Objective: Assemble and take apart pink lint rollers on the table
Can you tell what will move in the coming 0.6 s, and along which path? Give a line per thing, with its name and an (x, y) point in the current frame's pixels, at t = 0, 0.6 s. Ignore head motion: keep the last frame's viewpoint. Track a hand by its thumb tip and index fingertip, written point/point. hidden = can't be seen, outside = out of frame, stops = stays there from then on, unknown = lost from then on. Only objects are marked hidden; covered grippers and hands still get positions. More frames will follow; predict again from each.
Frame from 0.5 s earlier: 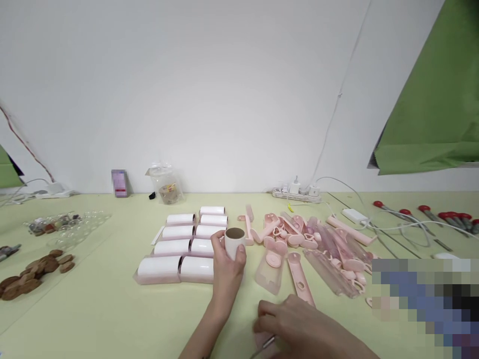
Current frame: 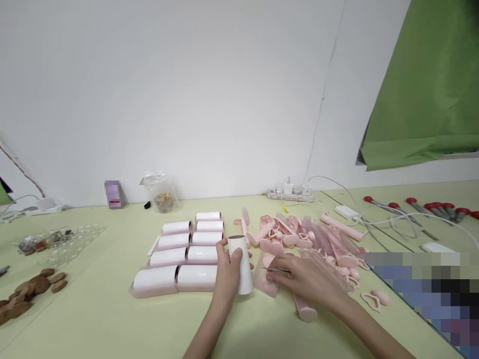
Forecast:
white lint roll: (241, 265) (273, 248)
pink roller frame with hole: (302, 301) (301, 288)
thin metal tool: (275, 270) (313, 242)
left hand: (240, 245)/(232, 242) (280, 249)/(268, 239)
right hand: (271, 270)/(277, 282) (303, 240)/(297, 241)

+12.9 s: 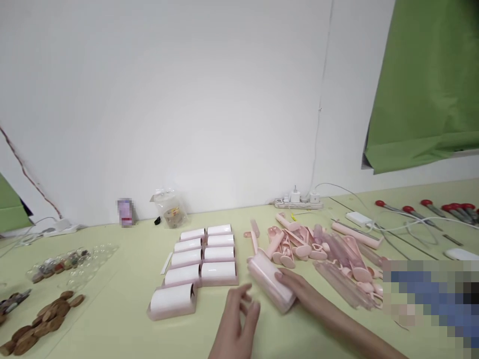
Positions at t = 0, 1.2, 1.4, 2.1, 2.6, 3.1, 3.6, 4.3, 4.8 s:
white lint roll: (269, 279) (315, 247) (314, 248) (294, 278) (292, 296) (293, 297) (272, 269) (290, 284) (274, 287)
translucent pink roller cover: (272, 285) (264, 262) (276, 276) stops
pink roll end plug: hidden (301, 242) (300, 243) (279, 272) (259, 258) (272, 269) (260, 258) hidden hidden
pink roll end plug: hidden (301, 254) (300, 256) (281, 295) (283, 311) (285, 309) (284, 281) (292, 304) hidden
left hand: (257, 302)/(254, 289) (268, 270)/(252, 246) (283, 286)/(266, 257) (275, 268)/(274, 251) (257, 253)/(262, 247) (275, 267)/(280, 256) (264, 270)/(264, 248) (302, 322)/(280, 280) unknown
right hand: (274, 275)/(268, 277) (315, 237)/(307, 234) (315, 237)/(306, 235) (291, 261)/(278, 264) (281, 273)/(274, 289) (279, 272)/(277, 299) (297, 256)/(281, 252) (288, 304)/(291, 245) (262, 295)/(266, 263)

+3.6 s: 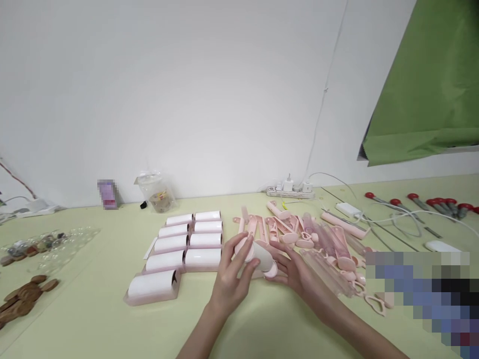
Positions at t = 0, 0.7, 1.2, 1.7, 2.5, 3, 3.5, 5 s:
white lint roll: (259, 258) (277, 274) (260, 276) (245, 273) (252, 297) (246, 280) (239, 262) (250, 297)
pink roller frame: (240, 226) (240, 226) (240, 226) (240, 226) (236, 234) (253, 221) (278, 254) (267, 300)
pink roll end plug: (271, 270) (277, 295) hidden hidden hidden hidden hidden hidden
left hand: (251, 260)/(252, 238) (286, 311)/(267, 271) unknown
right hand: (286, 246)/(270, 241) (273, 295)/(281, 235) (247, 283)/(253, 253) (278, 254)/(275, 231) (233, 220)/(239, 220) (251, 216)/(248, 217) (280, 234)/(272, 253) (275, 308)/(266, 302)

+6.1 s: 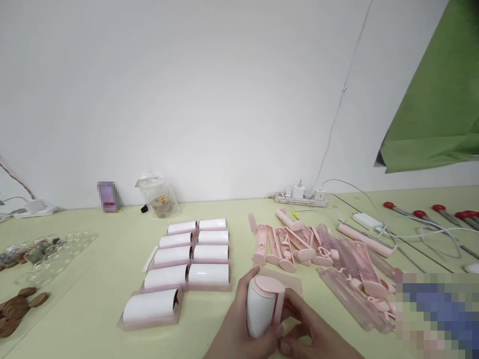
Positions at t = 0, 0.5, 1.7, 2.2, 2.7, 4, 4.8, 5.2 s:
white lint roll: (260, 309) (271, 318) (283, 327) (276, 333) (287, 338) (287, 333) (295, 348) (297, 343)
translucent pink roller cover: (284, 280) (284, 280) (285, 337) (277, 342) (286, 344) (288, 339) (296, 355) (297, 349)
pink roller frame: (275, 299) (289, 312) (281, 306) (275, 315) (286, 317) (284, 314) (299, 329) (301, 323)
translucent pink handle tube: (252, 221) (252, 221) (252, 221) (252, 221) (251, 225) (294, 294) (296, 292) (288, 285)
pink heart-loop handle cap: hidden hidden hidden hidden hidden hidden (326, 236) (318, 250)
left hand: (284, 327)/(261, 270) (276, 326)/(276, 283) (282, 350)/(266, 304) (279, 349)/(270, 295) (275, 341)/(268, 299) (277, 349)/(267, 302) (331, 287)/(316, 281) (278, 256)/(309, 297)
right hand: (275, 337)/(265, 306) (293, 288)/(277, 278) (286, 320)/(266, 293) (285, 324)/(268, 301) (240, 214)/(242, 210) (287, 297)/(277, 281) (332, 256)/(327, 256) (315, 261)/(303, 253)

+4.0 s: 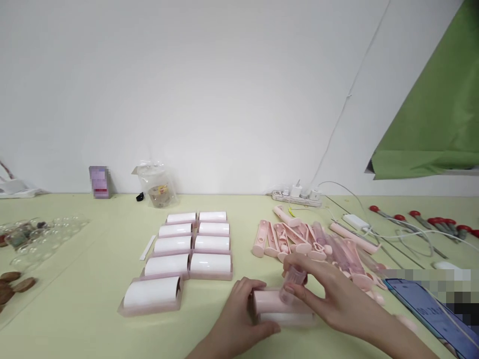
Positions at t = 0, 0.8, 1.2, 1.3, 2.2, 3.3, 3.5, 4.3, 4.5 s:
white lint roll: (286, 318) (301, 329) (303, 324) (301, 324) (297, 323) (296, 324) (296, 327) (271, 262) (257, 223)
translucent pink roller cover: (286, 323) (301, 335) (303, 329) (301, 329) (297, 328) (296, 329) (296, 332) (270, 269) (257, 229)
pink roller frame: (283, 301) (304, 312) (306, 307) (304, 307) (302, 309) (302, 311) (303, 315) (276, 246) (260, 213)
translucent pink handle tube: (293, 283) (307, 285) (297, 277) (294, 277) (296, 286) (298, 287) (297, 286) (285, 219) (262, 190)
pink heart-loop handle cap: hidden (321, 233) (323, 242) (311, 249) (305, 257) (303, 262) (300, 259) (300, 191) (268, 166)
left hand: (277, 332)/(267, 291) (335, 275)/(318, 270) (286, 247)/(311, 284) (277, 242)/(307, 283) (283, 254)/(307, 273) (304, 276)/(306, 277) (299, 271)/(310, 274) (248, 218)/(245, 206) (201, 236)/(196, 222)
right hand: (291, 285)/(281, 270) (325, 250)/(321, 251) (320, 252)/(307, 245) (308, 258)/(299, 251) (279, 258)/(269, 252) (286, 268)/(282, 264) (293, 267)/(290, 272) (287, 193)/(277, 201) (263, 166)/(257, 177)

